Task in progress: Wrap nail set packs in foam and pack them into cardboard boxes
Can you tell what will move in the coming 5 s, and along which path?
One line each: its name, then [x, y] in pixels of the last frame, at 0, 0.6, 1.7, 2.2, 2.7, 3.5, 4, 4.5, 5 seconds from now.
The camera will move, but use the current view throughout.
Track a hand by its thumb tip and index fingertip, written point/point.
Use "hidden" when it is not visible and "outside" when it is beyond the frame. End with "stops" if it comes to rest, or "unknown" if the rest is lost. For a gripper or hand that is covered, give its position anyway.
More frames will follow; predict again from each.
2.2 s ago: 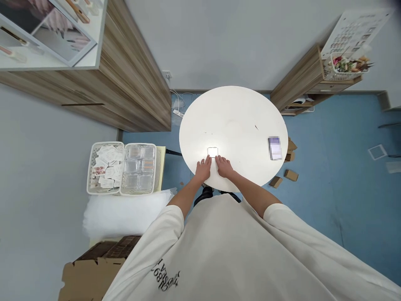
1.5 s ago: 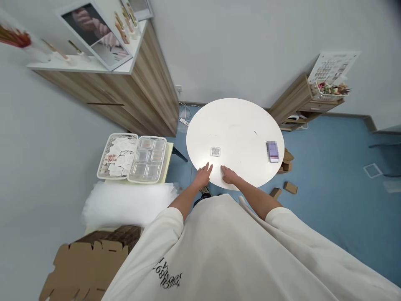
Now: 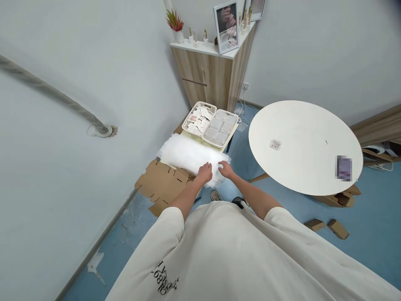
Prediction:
white foam sheet: [193, 156] [192, 156] [233, 152] [279, 158] [292, 161] [290, 153] [298, 146] [304, 145] [307, 144]
left hand: [210, 172]/[211, 164] [210, 174]/[211, 166] [242, 165]/[242, 153] [274, 169]/[273, 159] [283, 178]/[282, 169] [283, 167]/[286, 161] [285, 166]/[290, 162] [290, 166]/[293, 160] [286, 154]/[288, 149]
right hand: [220, 168]/[218, 163] [215, 162]/[213, 157] [260, 152]/[258, 143] [303, 157]/[303, 150] [315, 173]/[314, 166] [300, 175]/[300, 167] [297, 170]/[297, 167] [303, 170]/[298, 163] [301, 167]/[296, 161]

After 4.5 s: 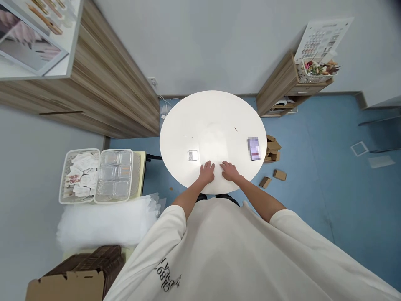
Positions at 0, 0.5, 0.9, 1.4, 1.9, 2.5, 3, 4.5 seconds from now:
small clear nail set pack: [193, 156] [193, 156] [194, 155] [204, 154] [218, 160] stops
left hand: [212, 174]/[215, 164] [203, 165]/[205, 156] [191, 161]/[194, 151] [203, 160]/[201, 150] [216, 166]/[218, 157] [215, 166]/[216, 156] [218, 176]/[214, 168] [214, 165]/[219, 159]
right hand: [224, 172]/[220, 165] [221, 171]/[217, 164] [214, 179]/[210, 170] [218, 179]/[210, 170] [227, 180]/[224, 174] [228, 178]/[224, 176] [225, 171]/[225, 172] [225, 164]/[222, 158]

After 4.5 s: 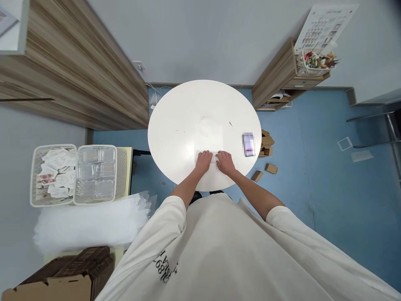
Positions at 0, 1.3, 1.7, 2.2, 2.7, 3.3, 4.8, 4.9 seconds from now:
white foam sheet: [210, 142] [207, 139] [207, 137] [207, 140] [208, 144] [207, 146] [199, 146] [199, 146]
left hand: [207, 162]/[212, 156] [204, 156]/[208, 148] [206, 158]/[207, 145] [204, 161]/[208, 150] [205, 164]/[210, 154] [211, 164]/[214, 154] [198, 159]/[194, 158] [199, 159]/[194, 157]
right hand: [218, 161]/[216, 155] [211, 153]/[209, 148] [211, 150]/[210, 145] [214, 159]/[212, 151] [219, 160]/[222, 153] [219, 159]/[220, 157] [209, 161]/[209, 154] [209, 161]/[209, 154]

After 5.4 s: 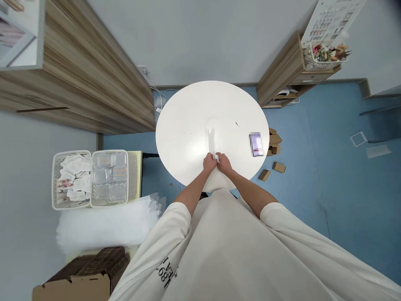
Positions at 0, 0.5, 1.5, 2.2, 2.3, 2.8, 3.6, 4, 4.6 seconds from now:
white foam sheet: [214, 145] [215, 146] [214, 153] [211, 150] [211, 150] [213, 150] [213, 155] [214, 149] [212, 149]
left hand: [216, 161]/[214, 158] [214, 162]/[216, 158] [215, 171]/[216, 166] [212, 165]/[211, 154] [212, 166]/[211, 155] [212, 169]/[216, 157] [208, 160]/[211, 154] [210, 155]/[211, 146] [207, 163]/[213, 151]
right hand: [217, 162]/[216, 154] [223, 166]/[217, 160] [220, 169]/[217, 166] [217, 154]/[215, 150] [217, 155]/[215, 151] [219, 162]/[217, 154] [217, 161]/[216, 157] [218, 148]/[218, 147] [217, 154]/[216, 148]

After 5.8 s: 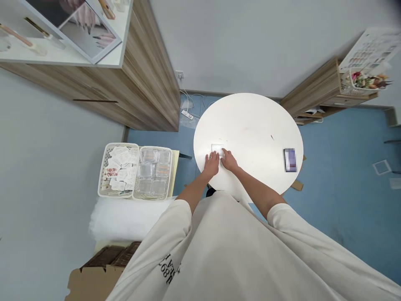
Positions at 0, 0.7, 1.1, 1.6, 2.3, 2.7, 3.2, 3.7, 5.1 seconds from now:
flat brown cardboard box blank: [93, 284] [93, 284] [93, 284] [93, 284] [93, 284] [93, 284] [109, 280] [110, 280] [146, 243]
left hand: [216, 166]/[220, 153] [224, 182]/[225, 169] [228, 204]/[226, 192] [191, 242]/[186, 232] outside/[128, 299] outside/[127, 300] outside outside/[125, 300] [167, 295]/[155, 281]
right hand: [223, 158]/[223, 149] [237, 175]/[235, 166] [239, 192]/[235, 184] [196, 224]/[189, 215] [140, 292]/[132, 287] [142, 286]/[131, 282] [142, 285]/[132, 277] [136, 287]/[135, 277] [180, 262]/[159, 261]

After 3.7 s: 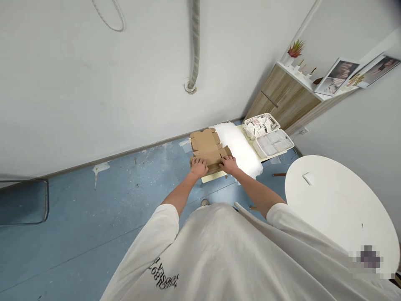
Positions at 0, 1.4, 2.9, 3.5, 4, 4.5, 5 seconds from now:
flat brown cardboard box blank: [209, 149] [283, 152] [337, 206] [329, 206] stops
left hand: [207, 167]/[206, 162] [279, 173]/[285, 163] [321, 210]/[323, 206] [309, 208]/[318, 207] [316, 209]/[318, 207] stops
right hand: [220, 164]/[220, 161] [293, 174]/[294, 159] [327, 224]/[334, 219] [321, 224]/[324, 217] [328, 222]/[323, 220] [347, 220]/[344, 219] [349, 218]/[351, 218]

